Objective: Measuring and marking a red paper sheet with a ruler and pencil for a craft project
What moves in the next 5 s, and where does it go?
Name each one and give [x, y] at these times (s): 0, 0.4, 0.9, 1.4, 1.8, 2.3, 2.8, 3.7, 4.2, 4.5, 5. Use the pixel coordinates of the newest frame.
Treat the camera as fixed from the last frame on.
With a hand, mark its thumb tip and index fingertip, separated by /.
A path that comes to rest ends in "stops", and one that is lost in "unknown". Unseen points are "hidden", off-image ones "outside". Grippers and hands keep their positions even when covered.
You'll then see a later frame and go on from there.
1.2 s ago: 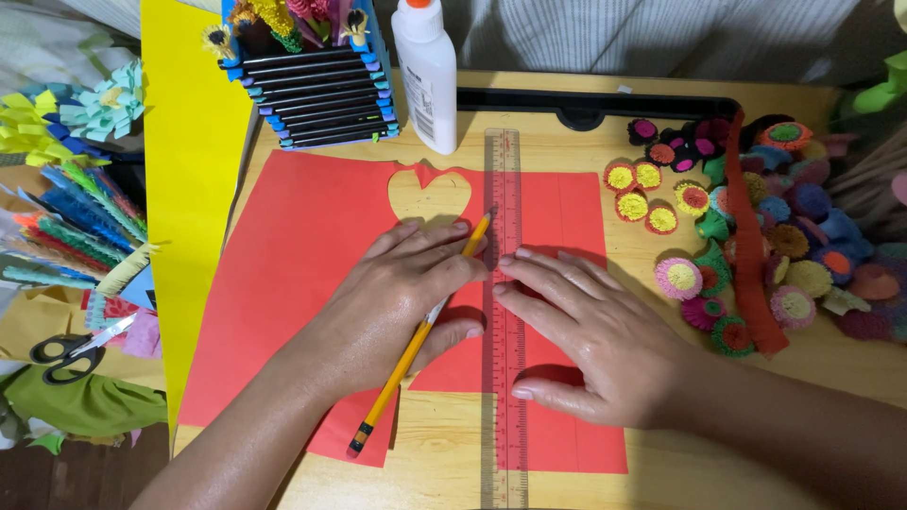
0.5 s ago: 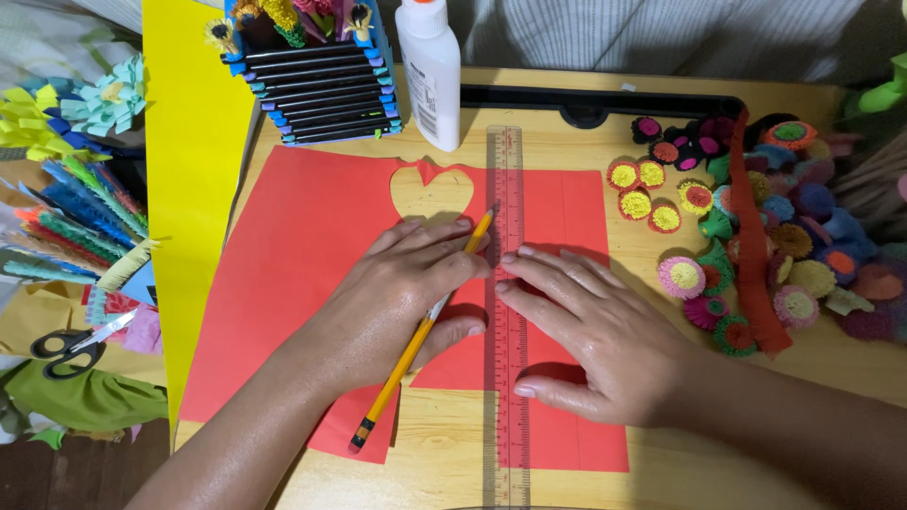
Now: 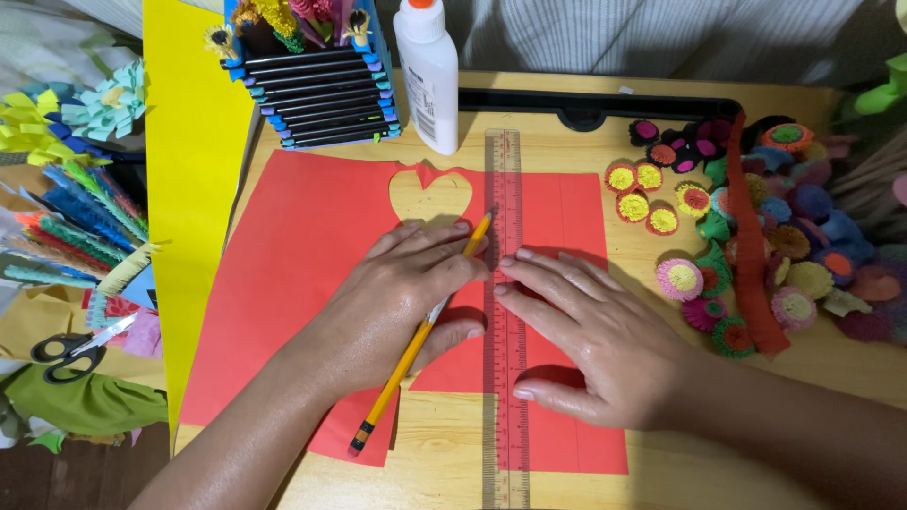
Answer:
yellow pencil: [422, 333] [423, 332] [372, 303] [354, 246] [405, 217] [421, 225] [407, 331] outside [329, 447] [262, 370] [337, 421]
clear plastic ruler: [505, 323] [504, 323] [505, 326] [505, 335] [505, 335] [505, 334] [506, 333] [506, 334] [519, 340] [541, 353] [564, 344]
left hand: [486, 326]/[487, 276] [486, 326]/[487, 276] [453, 268]/[462, 233] [430, 204]/[444, 211] [461, 182]/[472, 186] [466, 191]/[468, 197] [460, 273]/[465, 298] [462, 446]/[450, 462] [398, 385]/[395, 350] [329, 328]/[279, 297] [423, 425]/[372, 327]
right hand: [515, 392]/[498, 291] [512, 413]/[498, 289] [512, 410]/[499, 289] [511, 413]/[499, 293] [513, 413]/[500, 295] [512, 413]/[500, 293] [511, 413]/[498, 289] [513, 412]/[499, 290] [525, 422]/[510, 300] [549, 433]/[520, 320] [569, 458]/[545, 358]

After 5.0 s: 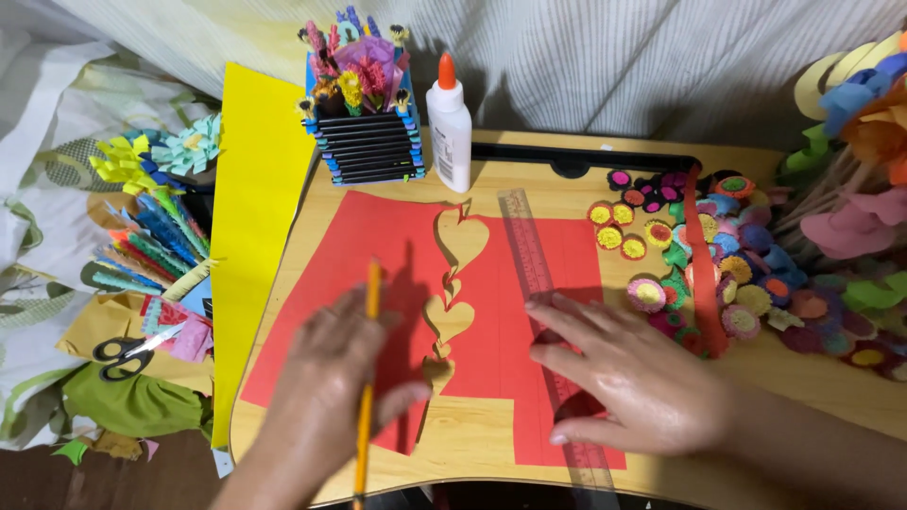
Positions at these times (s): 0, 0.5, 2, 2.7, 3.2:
yellow pencil: [367, 385] [312, 284] [272, 347] [79, 396] [11, 402]
red paper sheet with heart cutouts: [442, 327] [437, 325] [414, 319] [327, 301] [329, 257]
left hand: [433, 393]/[397, 316] [370, 281]/[307, 242] [337, 355]/[261, 329] [146, 318]/[109, 323] [116, 251]/[55, 260]
right hand: [552, 439]/[534, 356] [555, 439]/[527, 346] [544, 441]/[538, 346] [533, 390]/[526, 308] [584, 294]/[547, 329]

